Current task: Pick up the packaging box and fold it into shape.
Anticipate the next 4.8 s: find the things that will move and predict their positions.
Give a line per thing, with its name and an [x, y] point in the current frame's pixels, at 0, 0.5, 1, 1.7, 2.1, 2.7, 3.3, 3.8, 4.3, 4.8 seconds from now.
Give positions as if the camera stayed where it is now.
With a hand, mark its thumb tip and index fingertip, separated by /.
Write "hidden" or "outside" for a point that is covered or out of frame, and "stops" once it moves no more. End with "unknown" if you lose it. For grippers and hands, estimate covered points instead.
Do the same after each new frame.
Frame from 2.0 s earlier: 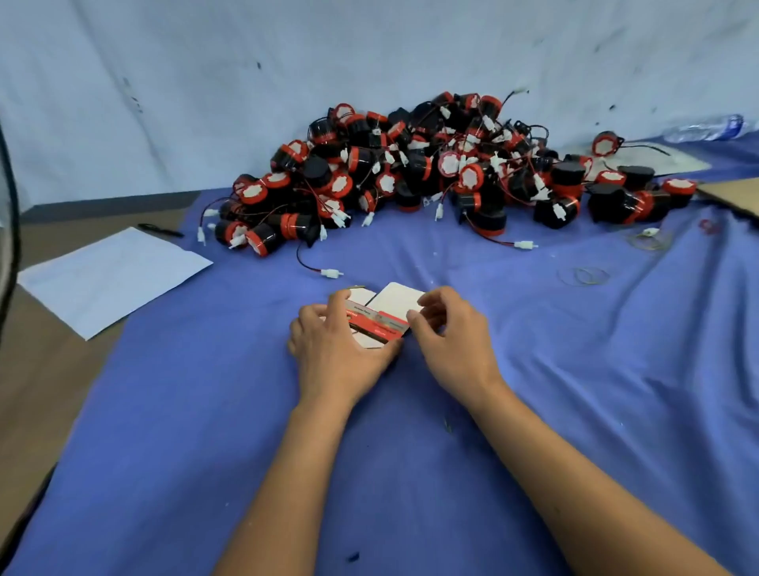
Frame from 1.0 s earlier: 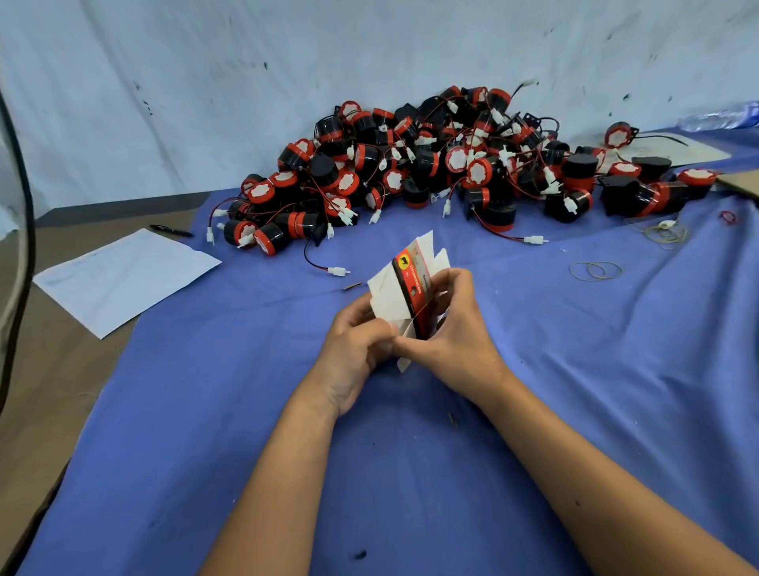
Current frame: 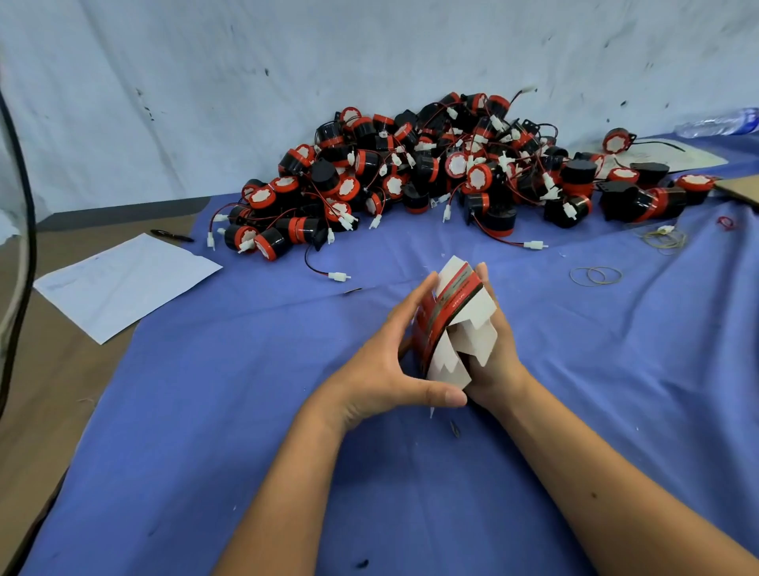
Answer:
red and white packaging box: [451, 321] [443, 330] [398, 320] [395, 310] [372, 306] [403, 308] [420, 311] [402, 312] [402, 314] [407, 300]
left hand: [464, 399]/[441, 285] [468, 384]/[414, 261] [409, 308]/[378, 259] [380, 277]/[382, 258] [361, 281]/[369, 276] [381, 285]/[391, 257] [387, 286]/[405, 260] [366, 281]/[389, 264] [366, 281]/[389, 268] [396, 296]/[384, 284]
right hand: [478, 268]/[423, 286] [458, 291]/[417, 310] [430, 277]/[386, 328] [392, 332]/[402, 313] [382, 348]/[387, 317] [394, 313]/[403, 306] [409, 314]/[405, 294] [403, 324]/[399, 308] [408, 319]/[399, 289] [409, 344]/[382, 329]

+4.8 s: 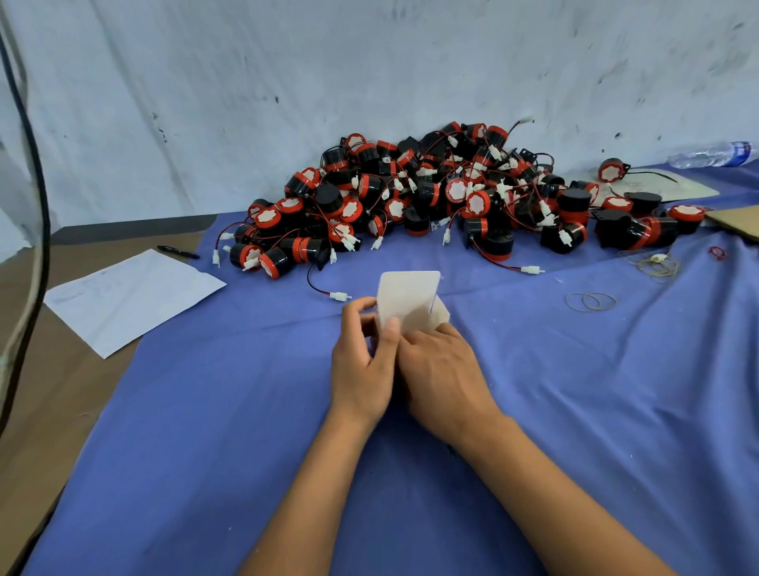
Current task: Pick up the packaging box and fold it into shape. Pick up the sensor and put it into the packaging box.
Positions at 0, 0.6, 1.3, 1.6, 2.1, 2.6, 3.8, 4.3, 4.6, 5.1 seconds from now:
red and white packaging box: [406, 323] [376, 325] [251, 331] [250, 331] [274, 328] [375, 348] [381, 341] [396, 350] [394, 350] [386, 335]
black and red wired sensor: [276, 261] [276, 261] [311, 291] [327, 304] [356, 329] [383, 295] [372, 347] [393, 348] [394, 347] hidden
left hand: [396, 319]/[384, 306] [349, 325]/[348, 308] [213, 350]/[218, 345] [213, 352]/[217, 343] [238, 346]/[242, 332] [357, 335]/[358, 324] [364, 327]/[375, 325] [376, 340]/[374, 320] [380, 338]/[376, 321] [386, 333]/[381, 325]
right hand: [407, 366]/[381, 350] [391, 374]/[376, 369] [294, 278]/[250, 248] [298, 281]/[282, 275] [339, 357]/[374, 325] [372, 301]/[379, 283] [395, 343]/[391, 357] [446, 301]/[452, 318] [439, 343]/[403, 337] [401, 337]/[390, 338]

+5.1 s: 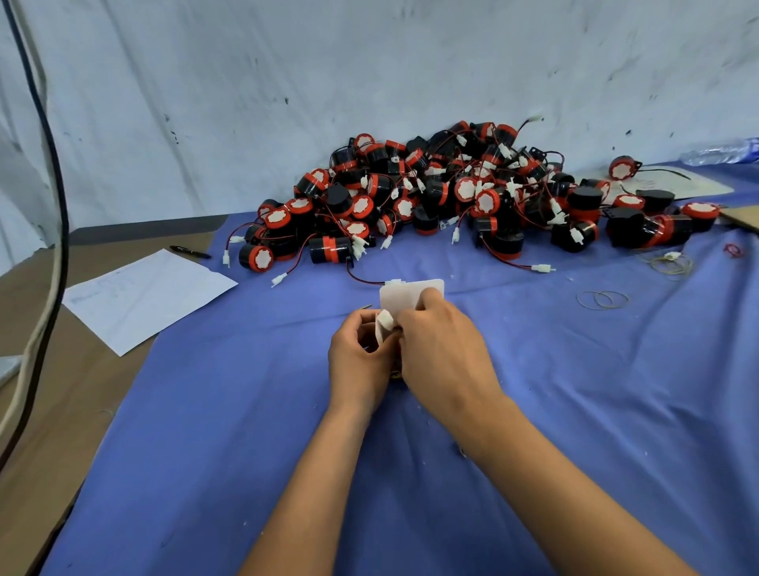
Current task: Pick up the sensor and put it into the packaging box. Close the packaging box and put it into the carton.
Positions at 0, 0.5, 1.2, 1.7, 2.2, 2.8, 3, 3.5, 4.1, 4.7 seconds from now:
red and white packaging box: [397, 333] [397, 328] [411, 342] [403, 335] [408, 313] [409, 331] [410, 336] [416, 338] [426, 348] [410, 354]
left hand: [397, 331]/[392, 323] [397, 334]/[404, 324] [402, 340]/[403, 323] [403, 334]/[401, 324] [404, 338]/[402, 337] [412, 360]/[403, 324] [415, 360]/[405, 322] [417, 368]/[406, 323] [406, 347]/[401, 326] [386, 353]/[405, 338]
right hand: [412, 335]/[402, 336] [419, 333]/[411, 337] [441, 323]/[438, 319] [428, 325]/[423, 330] [381, 311]/[400, 341] [402, 336]/[405, 356] [400, 344]/[399, 352] [416, 344]/[410, 351] [439, 327]/[437, 323] [416, 362]/[418, 347]

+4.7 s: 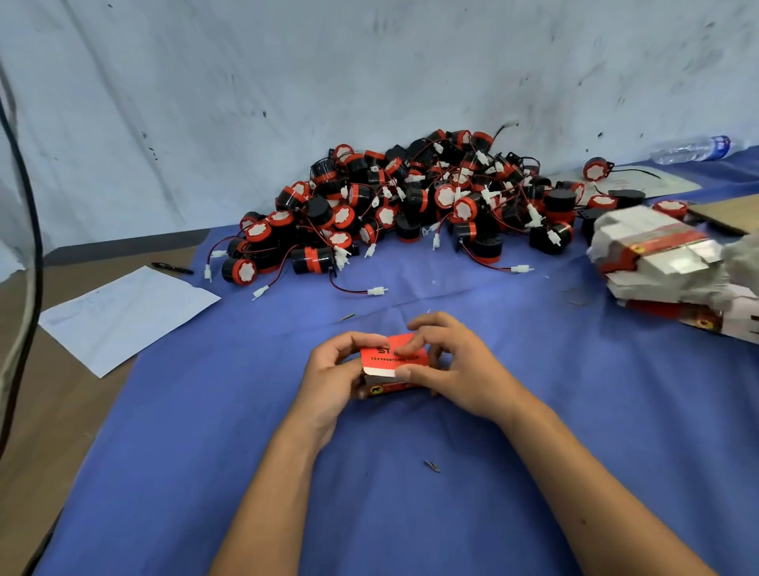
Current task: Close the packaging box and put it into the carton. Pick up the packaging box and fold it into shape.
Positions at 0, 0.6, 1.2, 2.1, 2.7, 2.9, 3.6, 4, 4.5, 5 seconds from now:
red and white packaging box: [391, 362] [395, 360] [388, 358] [396, 350] outside hidden hidden hidden hidden hidden
red and white packaging box: hidden hidden hidden outside outside outside [726, 317] [710, 329] [669, 330] [666, 319]
left hand: [369, 363]/[386, 346] [399, 382]/[389, 349] [394, 385]/[377, 330] [383, 376]/[382, 344] outside unknown
right hand: [396, 370]/[398, 355] [397, 373]/[394, 347] [405, 357]/[382, 341] [416, 371]/[401, 343] outside unknown

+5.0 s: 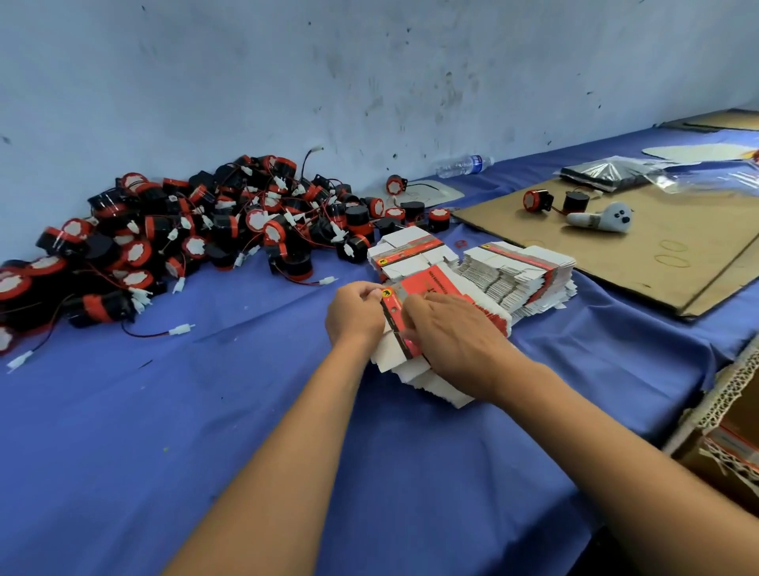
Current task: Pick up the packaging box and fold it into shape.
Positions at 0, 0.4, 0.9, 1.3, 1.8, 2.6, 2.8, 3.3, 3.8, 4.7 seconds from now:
red and white packaging box: [409, 309] [369, 272] [268, 307] [155, 389] [158, 364] [121, 387] [133, 405] [162, 425] [193, 364] [152, 408]
left hand: [373, 288]/[386, 290] [314, 297]/[327, 297] [239, 333]/[235, 327] [155, 404]/[147, 386] [157, 396]/[170, 360] [95, 410]/[78, 364] [116, 414]/[117, 366] [130, 406]/[171, 369] [173, 377]/[174, 355] [125, 386]/[144, 354]
right hand: [399, 326]/[413, 326] [390, 351]/[413, 369] [376, 320]/[378, 293] [132, 445]/[169, 359] [155, 395]/[149, 348] [190, 376]/[198, 389] [148, 391]/[147, 360] [142, 455]/[138, 370] [162, 354]/[192, 341] [173, 392]/[159, 367]

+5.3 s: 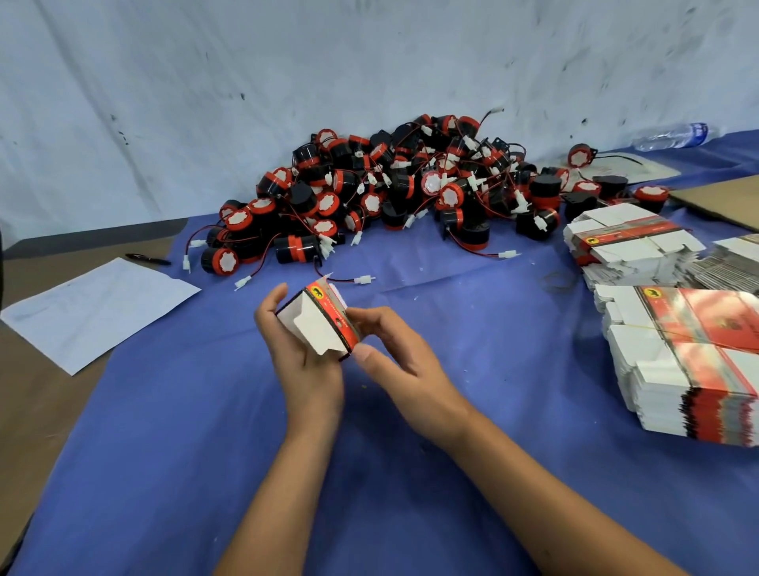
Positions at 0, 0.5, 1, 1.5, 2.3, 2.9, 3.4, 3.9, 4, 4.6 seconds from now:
red and white packaging box: [320, 319] [363, 325] [370, 322] [394, 326] [381, 306] [374, 297] [365, 301] [372, 304] [372, 311] [371, 312]
left hand: [328, 325]/[295, 290] [328, 302]/[324, 262] [352, 328]/[349, 270] [361, 325]/[371, 280] [366, 328]/[359, 283] [374, 325]/[358, 280] [376, 330]/[360, 283] [369, 326]/[352, 290] [373, 320]/[352, 294] [358, 314]/[357, 291]
right hand: [354, 346]/[347, 318] [367, 336]/[375, 334] [373, 328]/[367, 323] [389, 329]/[374, 296] [388, 316]/[384, 313] [382, 328]/[415, 278] [382, 338]/[405, 282] [407, 328]/[412, 276] [406, 329]/[408, 277] [385, 307]/[389, 296]

